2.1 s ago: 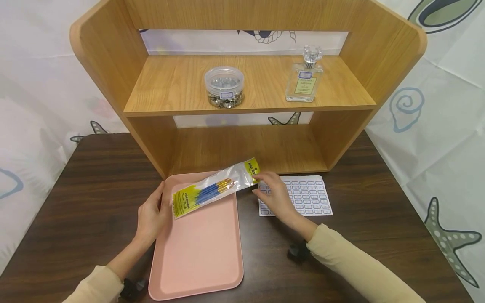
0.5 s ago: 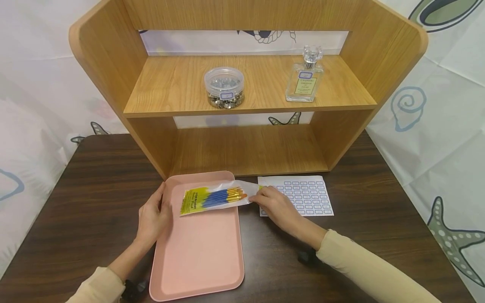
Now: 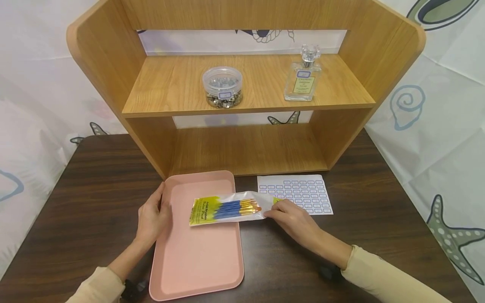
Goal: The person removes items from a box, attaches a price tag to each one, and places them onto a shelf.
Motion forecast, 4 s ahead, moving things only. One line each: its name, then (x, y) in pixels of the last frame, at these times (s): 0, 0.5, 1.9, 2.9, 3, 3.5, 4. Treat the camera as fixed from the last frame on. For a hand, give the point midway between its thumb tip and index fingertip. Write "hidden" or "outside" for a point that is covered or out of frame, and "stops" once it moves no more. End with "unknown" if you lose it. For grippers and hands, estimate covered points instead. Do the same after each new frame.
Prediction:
pack of blue paintbrushes: (233, 208) (251, 215) (283, 228) (294, 233) stops
right hand: (262, 217) (279, 228) (310, 242) (321, 243) (321, 243) (322, 243) (319, 244)

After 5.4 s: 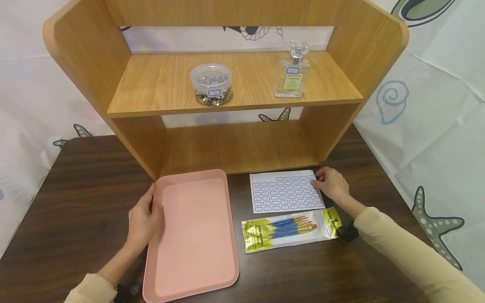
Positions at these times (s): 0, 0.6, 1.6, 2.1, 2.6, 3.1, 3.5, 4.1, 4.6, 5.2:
left hand: (150, 193) (150, 193) (184, 176) (240, 189) (243, 189) (249, 190) (250, 188) (245, 176) (247, 161) (266, 179)

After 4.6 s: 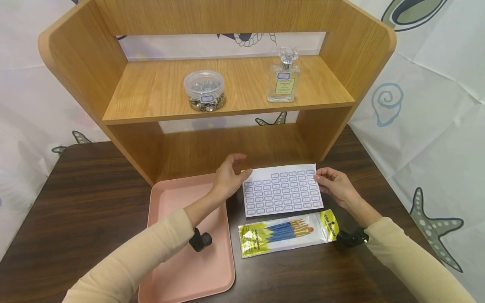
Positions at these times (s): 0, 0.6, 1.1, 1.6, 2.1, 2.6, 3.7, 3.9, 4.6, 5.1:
white sheet of price labels: (282, 190) (276, 194) (275, 198) (275, 198) (275, 199) (276, 199) (277, 201) stops
left hand: (243, 165) (261, 182) (261, 183) (262, 184) (264, 185) (263, 184) (260, 185) stops
right hand: (307, 176) (302, 178) (299, 180) stops

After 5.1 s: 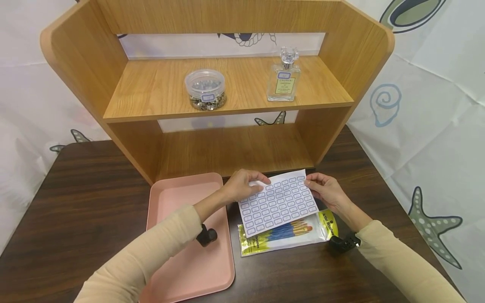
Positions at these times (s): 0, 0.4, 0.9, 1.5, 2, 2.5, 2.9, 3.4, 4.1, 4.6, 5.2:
small blue-bordered price sticker: hidden hidden hidden hidden (268, 183) (267, 182) (267, 183) (269, 183) (268, 184) (268, 188) (274, 192)
left hand: (260, 187) (261, 188) (262, 187) (259, 184) (254, 177) (257, 183) (258, 184) (259, 183) (257, 183) (257, 188) (263, 194)
right hand: (298, 181) (297, 181) (297, 181) (298, 180) (301, 180) (301, 179) (301, 180) (302, 179) (304, 179) (306, 179) (286, 184)

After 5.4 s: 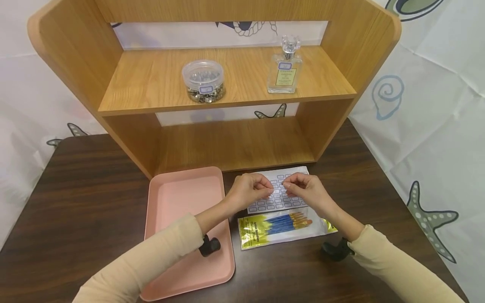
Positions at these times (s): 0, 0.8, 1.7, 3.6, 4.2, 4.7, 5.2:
small blue-bordered price sticker: (276, 189) (279, 210) (279, 223) stops
left hand: (265, 191) (269, 210) (267, 224) stops
right hand: (278, 185) (277, 208) (276, 222) unknown

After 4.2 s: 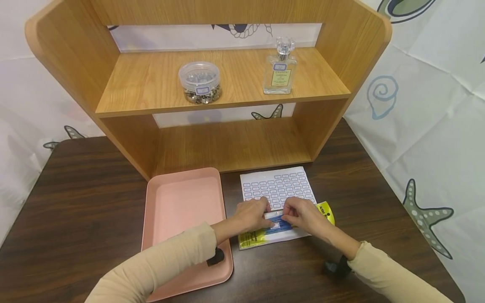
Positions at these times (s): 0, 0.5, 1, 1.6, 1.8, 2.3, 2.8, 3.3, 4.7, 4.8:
pack of blue paintbrushes: (285, 228) (285, 228) (285, 228) (285, 228) (286, 226) (285, 226) (285, 226) (283, 208) (244, 153) (243, 151)
small blue-bordered price sticker: (277, 226) (276, 226) (276, 226) (276, 227) (277, 226) (276, 227) (276, 225) (276, 209) (234, 156) (233, 154)
left hand: (264, 218) (264, 220) (264, 221) (265, 224) (264, 224) (264, 223) (265, 223) (263, 207) (224, 154) (223, 151)
right hand: (277, 217) (286, 200) (306, 167) (326, 133) (328, 130) (326, 122) stops

